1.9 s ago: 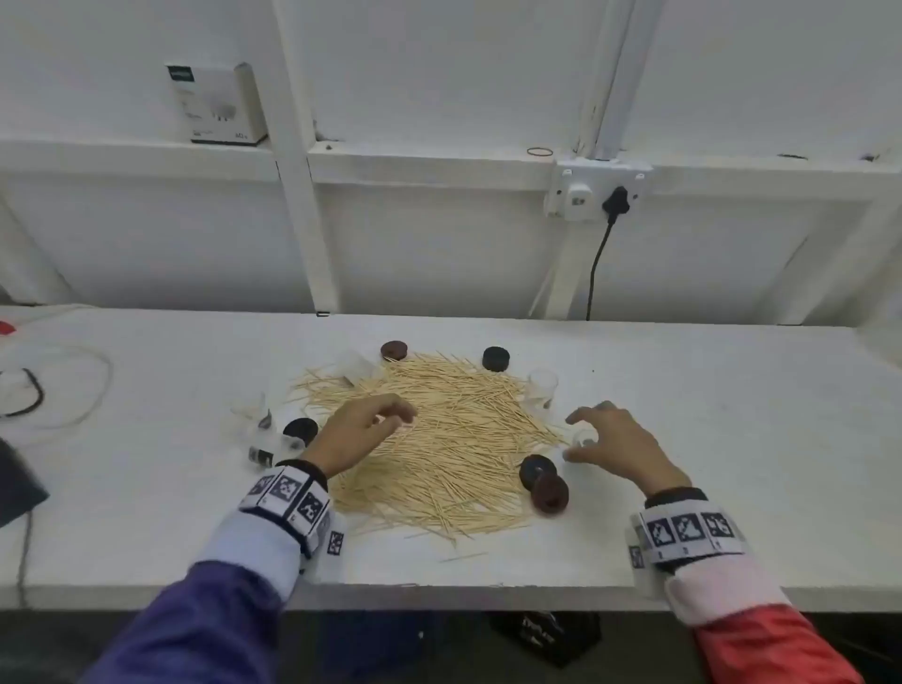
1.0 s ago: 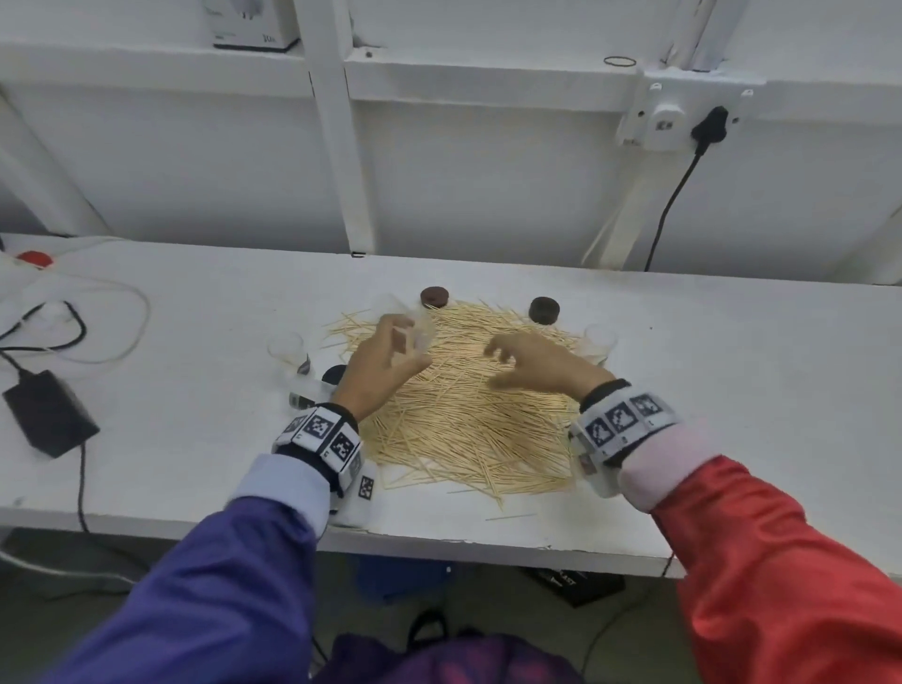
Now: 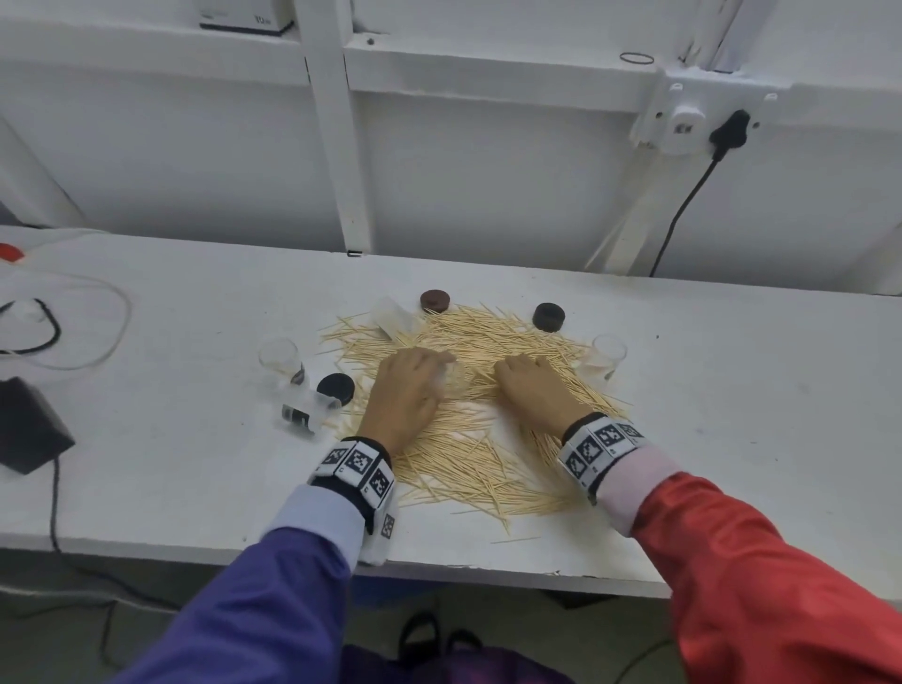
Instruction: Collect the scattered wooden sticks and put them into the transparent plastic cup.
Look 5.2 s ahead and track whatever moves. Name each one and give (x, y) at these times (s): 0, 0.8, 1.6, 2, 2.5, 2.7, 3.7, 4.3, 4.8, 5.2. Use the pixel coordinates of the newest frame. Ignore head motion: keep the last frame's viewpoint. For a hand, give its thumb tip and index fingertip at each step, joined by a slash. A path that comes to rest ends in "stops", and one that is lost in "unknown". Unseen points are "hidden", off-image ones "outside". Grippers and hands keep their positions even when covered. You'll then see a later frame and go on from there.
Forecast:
transparent plastic cup: (445, 378) (433, 371) (445, 372) (459, 381) (461, 376) (461, 380) (456, 372) (457, 373) (451, 359) (449, 350)
bunch of wooden sticks: hidden (495, 352) (502, 328) (504, 300) (492, 317) (493, 321) (463, 356) (462, 365) (456, 357) (454, 351)
left hand: (435, 395)/(452, 360) (428, 386)/(438, 350) (459, 382)/(448, 344) (474, 395)/(462, 353) (477, 385)/(458, 348) (477, 385)/(458, 348) (470, 378)/(451, 340) (471, 381)/(456, 341) (458, 375)/(451, 336) (446, 377)/(434, 321)
right hand: (512, 381)/(502, 375) (487, 352)/(497, 358) (488, 308)/(489, 313) (494, 282)/(495, 294) (488, 294)/(488, 304) (494, 294)/(493, 300) (477, 318)/(463, 323) (478, 320)/(468, 310) (462, 334)/(454, 317) (457, 370)/(462, 340)

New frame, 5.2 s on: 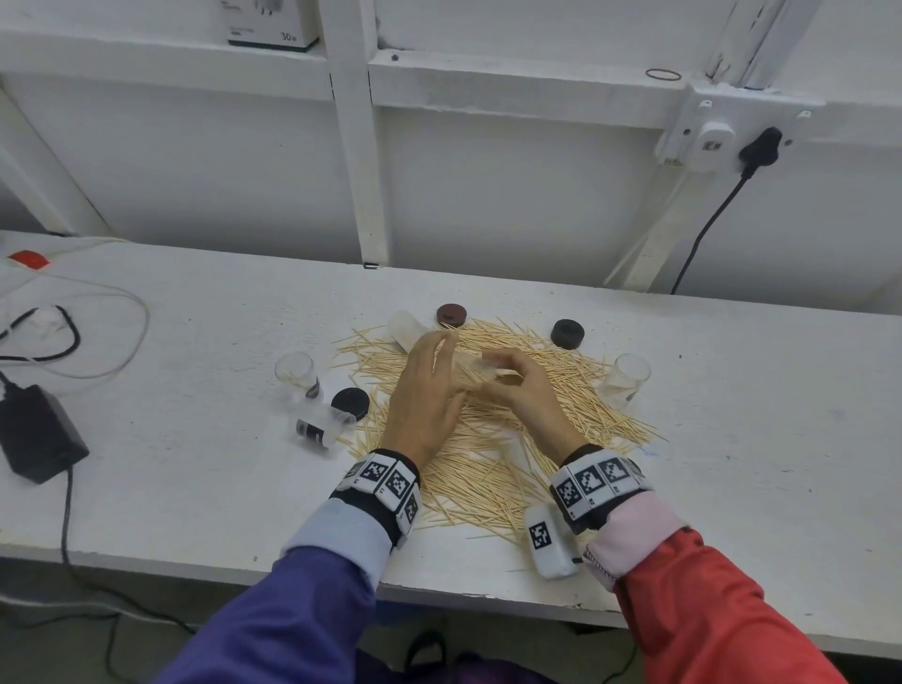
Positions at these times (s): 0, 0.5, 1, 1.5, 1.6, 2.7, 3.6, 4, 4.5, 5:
transparent plastic cup: (467, 367) (470, 381) (467, 383) (466, 385) (466, 385) (457, 376) (465, 380) (475, 384) (470, 378) (468, 381)
bunch of wooden sticks: hidden hidden hidden hidden hidden (514, 384) (528, 327) (516, 328) (492, 347) (479, 377)
left hand: (463, 394)/(453, 337) (463, 404)/(464, 358) (470, 399)/(462, 362) (470, 398)/(459, 360) (471, 398)/(459, 361) (459, 392)/(448, 354) (474, 396)/(458, 357) (481, 402)/(466, 364) (481, 395)/(467, 368) (480, 397)/(465, 359)
right hand: (475, 388)/(481, 357) (475, 383)/(475, 359) (503, 414)/(496, 388) (486, 414)/(486, 384) (485, 417)/(486, 383) (511, 386)/(516, 392) (516, 326)/(509, 332) (509, 319)/(501, 324) (483, 345)/(468, 339) (497, 345)/(472, 347)

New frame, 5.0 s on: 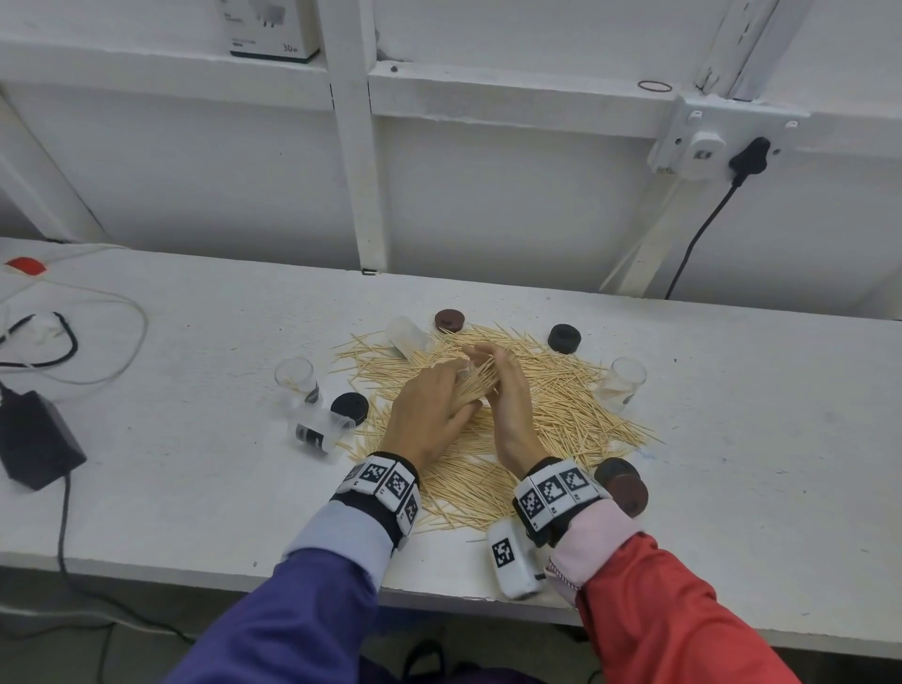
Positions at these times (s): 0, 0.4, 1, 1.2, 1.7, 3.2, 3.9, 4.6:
transparent plastic cup: (467, 385) (467, 384) (465, 380) (463, 366) (467, 384) (462, 374) (469, 383) (467, 376)
bunch of wooden sticks: hidden hidden hidden hidden hidden (520, 385) (525, 324) (491, 354)
left hand: (479, 401)/(464, 363) (478, 399)/(463, 361) (463, 399)/(458, 361) (465, 398)/(447, 345) (461, 408)/(461, 361) (467, 393)/(450, 362) (479, 403)/(461, 370) (476, 395)/(457, 365)
right hand: (496, 349)/(471, 351) (507, 343)/(483, 332) (474, 360)/(468, 347) (475, 383)/(483, 357) (480, 400)/(485, 367) (511, 394)/(529, 406) (522, 323)/(517, 317) (494, 348)/(477, 344)

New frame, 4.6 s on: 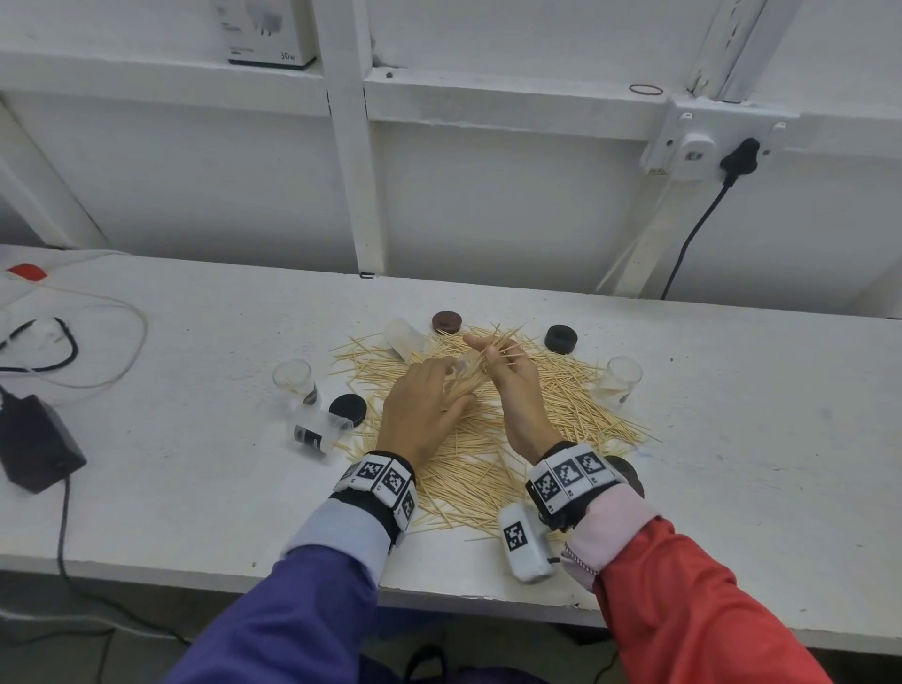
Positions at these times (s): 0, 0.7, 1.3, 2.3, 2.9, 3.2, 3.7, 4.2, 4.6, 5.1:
bunch of wooden sticks: (488, 354) (477, 378) (475, 379) hidden hidden hidden hidden hidden hidden hidden
bunch of wooden sticks: hidden hidden hidden hidden hidden (529, 401) (533, 382) (525, 342) (507, 351) (489, 366)
right hand: (490, 348)/(473, 345) (482, 350)/(463, 355) (485, 346)/(473, 338) (529, 421)/(523, 390) (546, 409)/(539, 410) (540, 402)/(547, 411) (523, 386)/(538, 393) (527, 331)/(521, 331) (508, 341)/(502, 343) (485, 351)/(486, 344)

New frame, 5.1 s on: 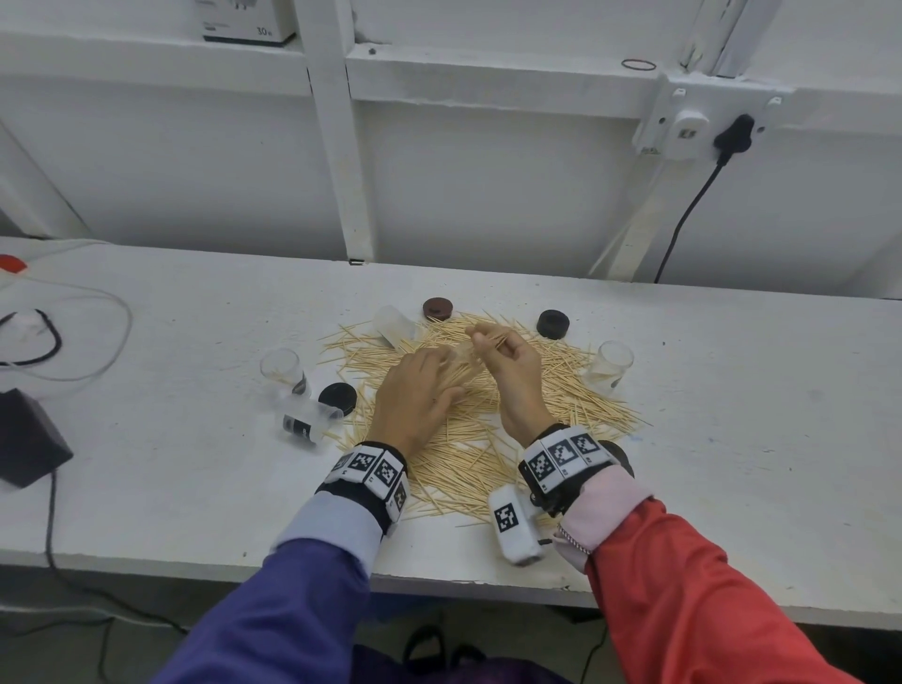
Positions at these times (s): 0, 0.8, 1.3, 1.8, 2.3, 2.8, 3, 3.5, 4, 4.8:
left hand: (463, 385)/(448, 352) (467, 387)/(453, 350) (454, 381)/(440, 347) (466, 392)/(453, 355) (464, 394)/(455, 353) (463, 394)/(454, 354) (461, 393)/(452, 354) (455, 389)/(447, 350) (452, 401)/(446, 347) (453, 390)/(444, 360)
right hand: (474, 338)/(475, 330) (487, 332)/(465, 330) (472, 353)/(475, 340) (480, 359)/(485, 346) (481, 354)/(490, 332) (479, 362)/(482, 349) (483, 362)/(489, 350) (462, 374)/(465, 342) (473, 400)/(483, 361) (479, 365)/(485, 346)

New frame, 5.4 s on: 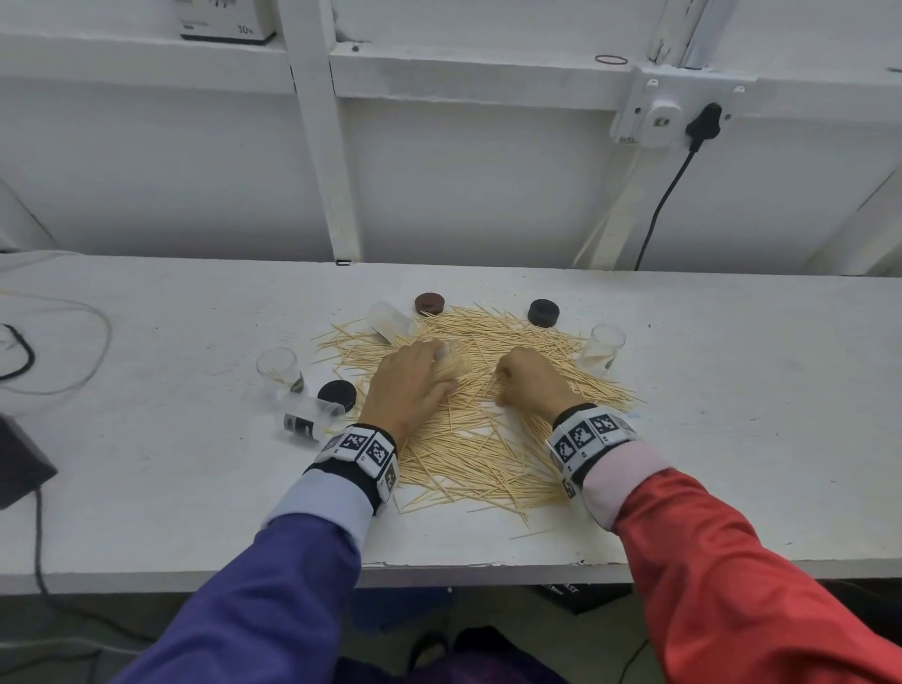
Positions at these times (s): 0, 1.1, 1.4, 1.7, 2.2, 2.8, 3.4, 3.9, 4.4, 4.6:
bunch of wooden sticks: hidden hidden hidden hidden hidden (497, 365) (503, 336) (479, 311) (475, 321) (469, 328)
right hand: (502, 401)/(512, 391) (505, 382)/(504, 386) (505, 380)/(504, 385) (504, 379)/(503, 384) (504, 377)/(504, 382) (505, 365)/(508, 370) (499, 327)/(491, 327) (480, 302)/(473, 297) (478, 311)/(470, 306) (468, 318)/(463, 316)

